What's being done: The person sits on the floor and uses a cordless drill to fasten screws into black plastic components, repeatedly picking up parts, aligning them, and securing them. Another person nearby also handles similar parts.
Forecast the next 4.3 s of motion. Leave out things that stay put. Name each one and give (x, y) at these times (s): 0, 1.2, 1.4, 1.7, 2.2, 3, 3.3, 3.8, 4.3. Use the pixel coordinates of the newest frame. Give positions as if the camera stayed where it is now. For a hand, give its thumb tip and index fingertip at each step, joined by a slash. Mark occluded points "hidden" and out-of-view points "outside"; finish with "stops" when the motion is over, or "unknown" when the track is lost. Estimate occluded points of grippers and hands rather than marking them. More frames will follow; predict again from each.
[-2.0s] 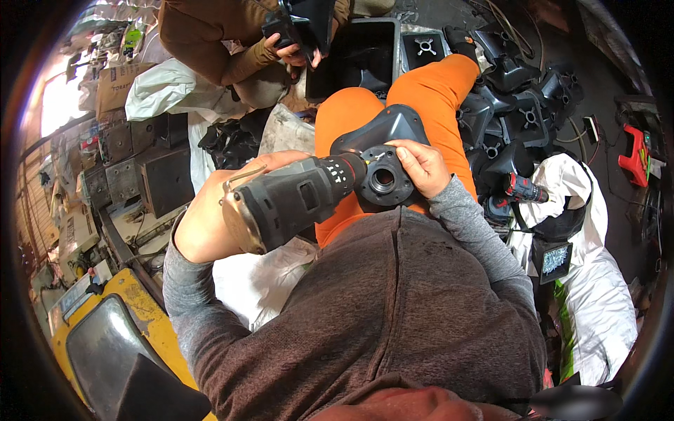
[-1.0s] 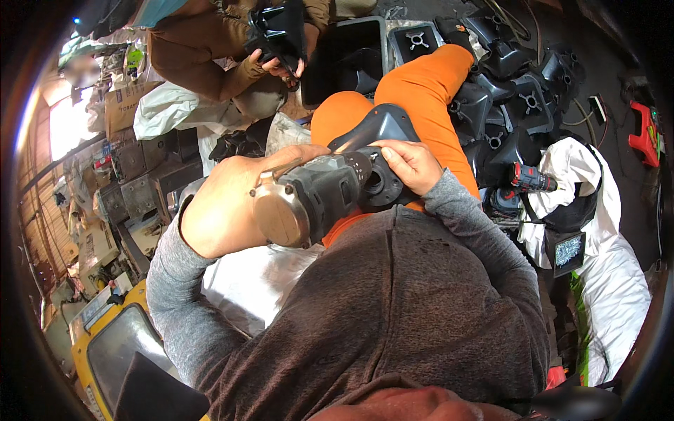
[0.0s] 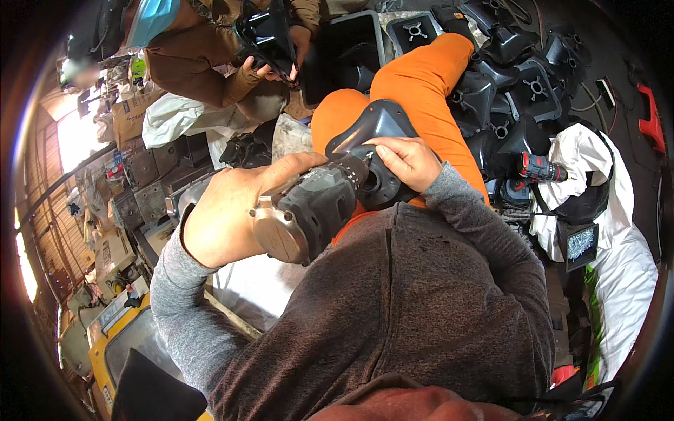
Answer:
grey cordless drill: (311, 207) (281, 202) (286, 224) (307, 241) (318, 260) (313, 251) (317, 236) (323, 244) (326, 261)
left hand: (294, 224)/(319, 162) (288, 235)/(286, 184) (297, 242)/(286, 193) (312, 247)/(293, 186) (325, 251)/(270, 191) (328, 252)/(264, 194) (326, 241)/(267, 183) (330, 244)/(276, 182) (325, 251)/(294, 198)
right hand: (379, 151)/(368, 148) (382, 147)/(372, 137) (396, 143)/(396, 115) (348, 266)/(305, 224) (348, 275)/(330, 242) (352, 261)/(326, 224) (349, 254)/(322, 210) (360, 258)/(352, 222) (363, 280)/(366, 248)

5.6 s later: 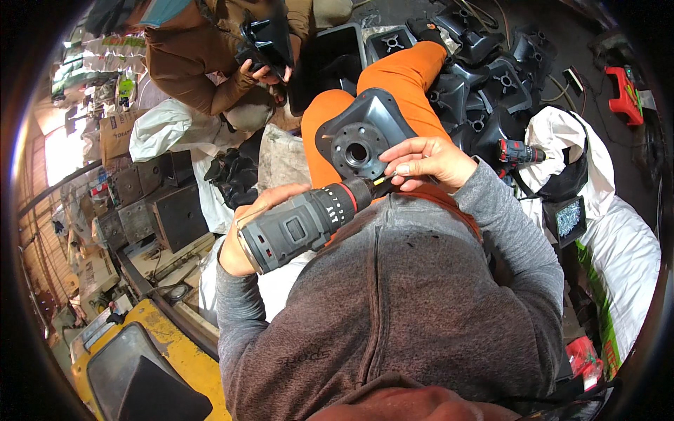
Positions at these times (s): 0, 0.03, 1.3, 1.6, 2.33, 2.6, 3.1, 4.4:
grey cordless drill: (300, 224) (300, 227) (322, 198) (330, 200) (313, 201) (286, 223) (306, 232) (277, 242)
handful of silver screws: hidden hidden hidden hidden hidden (430, 155) (406, 178) (394, 192)
left hand: (308, 237)/(300, 179) (307, 239)/(301, 184) (325, 223)/(330, 163) (333, 224)/(337, 164) (319, 231)/(322, 181) (305, 247)/(298, 194) (316, 258)/(313, 206) (290, 248)/(281, 208)
right hand: (399, 168)/(383, 158) (398, 168)/(383, 160) (367, 139)/(373, 148) (367, 139)/(373, 149) (372, 135)/(373, 141) (432, 115)/(400, 114) (405, 130)/(363, 137) (371, 163)/(367, 160)

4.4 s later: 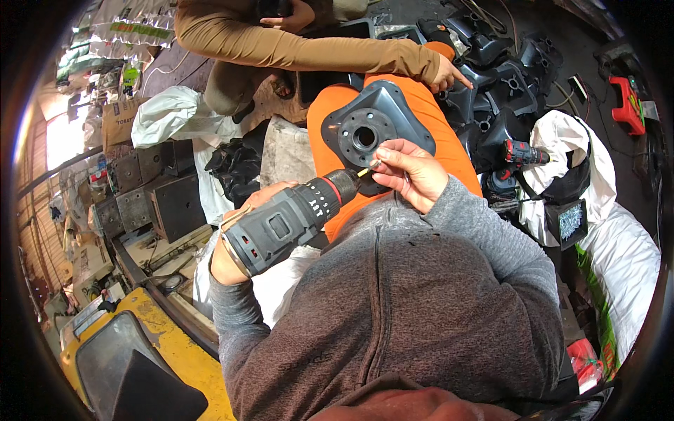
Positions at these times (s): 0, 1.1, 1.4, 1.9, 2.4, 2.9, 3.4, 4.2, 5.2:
grey cordless drill: (284, 224) (302, 204) (311, 208) (319, 214) (309, 201) (305, 207) (309, 212) (348, 207) (356, 196)
black plastic horn with round flange: (372, 133) (366, 134) (365, 134) (368, 136) (365, 135) (373, 134) (429, 113) (360, 120) hidden
left hand: (297, 233)/(291, 188) (306, 224)/(313, 172) (322, 223)/(321, 169) (322, 227)/(326, 173) (318, 218)/(321, 172) (308, 234)/(311, 178) (318, 233)/(311, 186) (309, 206)/(323, 165) (257, 73)/(238, 56)
right hand: (384, 150)/(379, 148) (375, 133)/(397, 143) (375, 134)/(397, 144) (374, 137)/(393, 145) (373, 135)/(395, 144) (380, 141)/(402, 144) (452, 108)/(463, 131) (398, 92)/(384, 101) (498, 112)/(495, 110)

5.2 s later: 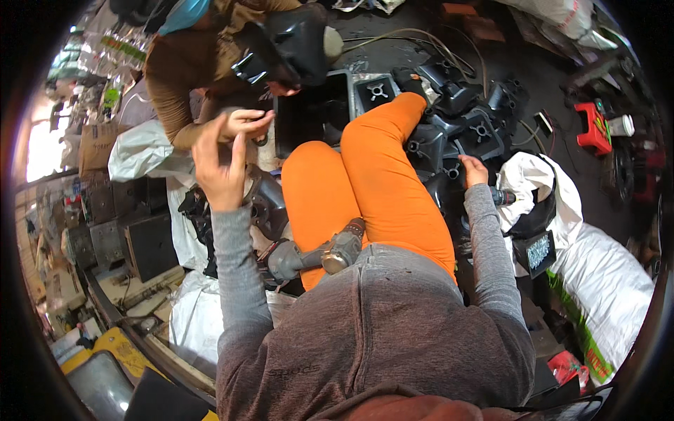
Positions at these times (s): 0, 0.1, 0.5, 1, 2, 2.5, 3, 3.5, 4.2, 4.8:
grey cordless drill: (329, 254) (329, 254) (329, 254) (329, 254) (329, 254) (329, 254) (342, 264) (308, 287) (296, 280) (288, 272)
black plastic horn: (263, 58) (263, 58) (263, 95) (271, 81) (311, 140) (353, 183) (344, 204) (348, 212) (348, 204) (348, 204)
round black flange disc: hidden hidden hidden hidden hidden hidden (365, 192) (354, 209) (347, 213) (347, 213)
left hand: (238, 135)/(221, 116) (249, 102)/(228, 81) (237, 107)/(225, 75) (243, 100)/(232, 89) (276, 164)/(276, 144) (363, 202)/(365, 194) (329, 283)/(333, 248) (309, 306)/(303, 267) (316, 308)/(290, 241) (313, 301)/(296, 240)
right hand: (462, 155)/(459, 153) (475, 152)/(474, 151) (529, 189)/(528, 188) (522, 175)/(523, 177) (528, 174)/(533, 177) (544, 190)/(550, 194) (390, 160)/(399, 176) (370, 187)/(375, 189) (409, 162)/(366, 163) (397, 181)/(365, 176)

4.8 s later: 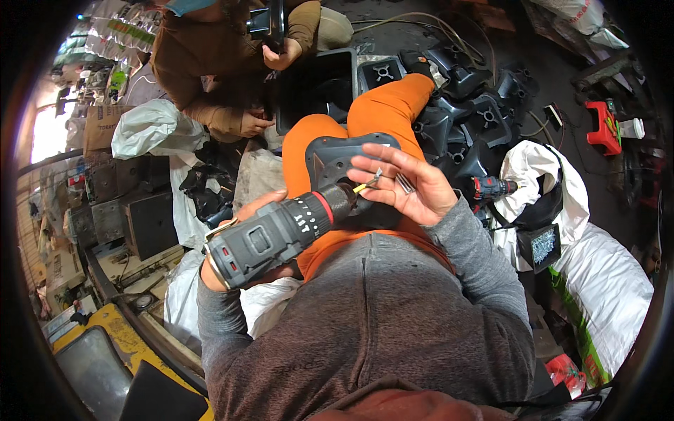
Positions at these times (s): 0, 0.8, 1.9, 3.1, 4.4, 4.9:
grey cordless drill: (272, 237) (250, 251) (246, 224) (266, 190) (276, 195) (263, 220)
black plastic horn: (348, 168) (348, 168) (345, 178) (363, 179) (364, 169) (357, 168)
handful of silver screws: (404, 183) hidden hidden hidden hidden (411, 165)
left hand: (298, 273)/(284, 204) (276, 281)/(247, 214) (265, 259)/(260, 202) (261, 230)/(269, 171) (272, 225)/(284, 183) (277, 251)/(279, 191)
right hand: (399, 153)/(366, 146) (395, 163)/(380, 162) (338, 160)/(336, 155) (343, 160)/(352, 155) (347, 169)/(360, 169) (407, 142)/(388, 132)

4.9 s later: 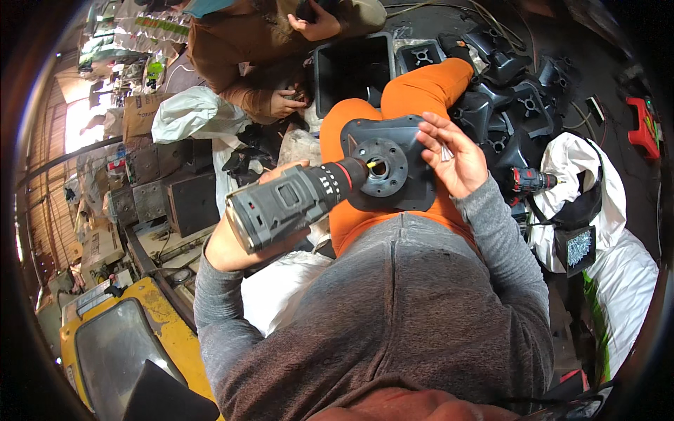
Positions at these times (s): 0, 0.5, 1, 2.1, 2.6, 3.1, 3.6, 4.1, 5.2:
grey cordless drill: (290, 202) (332, 214) (312, 209) (290, 215) (304, 189) (309, 185) (321, 162) (333, 158) (334, 165)
black plastic horn: (385, 163) (385, 163) (385, 163) (385, 163) (390, 149) (389, 146) (392, 143) (397, 140) (399, 139)
handful of silver screws: (445, 152) (431, 163) (430, 169) (433, 177) hidden hidden hidden hidden hidden
left hand: (305, 232)/(308, 175) (337, 242)/(348, 184) (323, 232)/(329, 180) (301, 231)/(302, 173) (307, 217)/(317, 161) (320, 216)/(327, 158) (310, 192)/(340, 144) (316, 181)/(354, 132) (329, 196)/(353, 139)
right hand: (441, 128)/(422, 117) (435, 141)/(413, 116) (417, 152)/(405, 118) (425, 144)/(398, 145) (395, 163)/(390, 149) (396, 160)/(394, 144) (395, 166)/(390, 147) stops

